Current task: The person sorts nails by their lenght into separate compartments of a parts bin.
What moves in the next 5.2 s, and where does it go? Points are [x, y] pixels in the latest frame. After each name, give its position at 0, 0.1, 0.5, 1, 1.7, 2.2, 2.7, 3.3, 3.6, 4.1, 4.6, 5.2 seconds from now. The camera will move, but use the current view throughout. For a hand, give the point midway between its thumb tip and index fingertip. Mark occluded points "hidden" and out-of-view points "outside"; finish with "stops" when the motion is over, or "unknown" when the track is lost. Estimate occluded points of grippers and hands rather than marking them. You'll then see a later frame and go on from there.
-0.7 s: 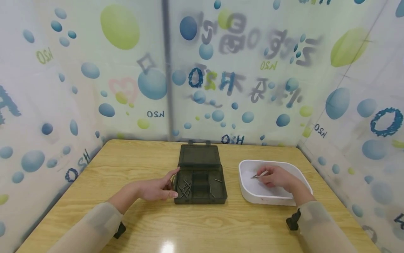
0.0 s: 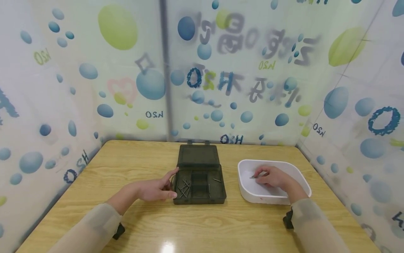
short metal nail: [261, 176] [262, 176] [256, 180] hidden hidden [229, 170] [216, 177] stops
right hand: [252, 179] [252, 180] [253, 182] [255, 181] [244, 171] [226, 170] [216, 172] [211, 177] [214, 174] [235, 167] [250, 173] [253, 179]

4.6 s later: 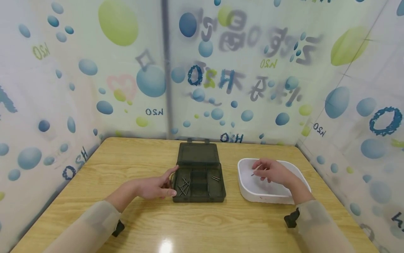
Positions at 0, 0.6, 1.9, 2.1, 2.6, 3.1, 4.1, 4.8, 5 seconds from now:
short metal nail: [254, 174] [254, 174] [255, 180] [254, 180] [249, 167] [228, 167] [216, 176] stops
right hand: [250, 172] [252, 178] [254, 182] [252, 181] [244, 167] [225, 166] [214, 173] stops

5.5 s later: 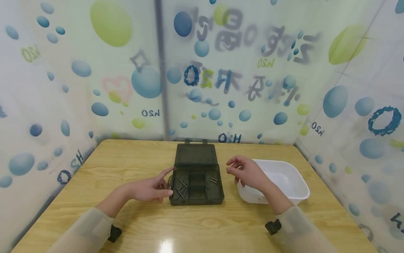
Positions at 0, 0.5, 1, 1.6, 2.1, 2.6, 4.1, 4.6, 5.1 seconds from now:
dark plastic parts bin with hinged lid: [196, 174] [196, 174] [196, 174] [197, 174] [197, 171] [197, 168] [197, 181] stops
left hand: [170, 179] [167, 167] [170, 155] [173, 155] [171, 153] [171, 149] [168, 175] [168, 188] [169, 193]
right hand: [223, 168] [216, 159] [213, 151] [213, 157] [214, 156] [215, 148] [219, 174] [217, 190] [217, 195]

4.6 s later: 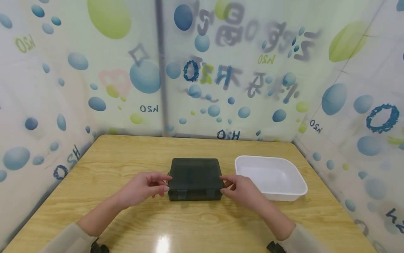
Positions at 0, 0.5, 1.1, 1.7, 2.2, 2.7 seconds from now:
left hand: [167, 183] [168, 189] [172, 183] [185, 190] stops
right hand: [216, 185] [216, 191] [209, 184] [199, 192] stops

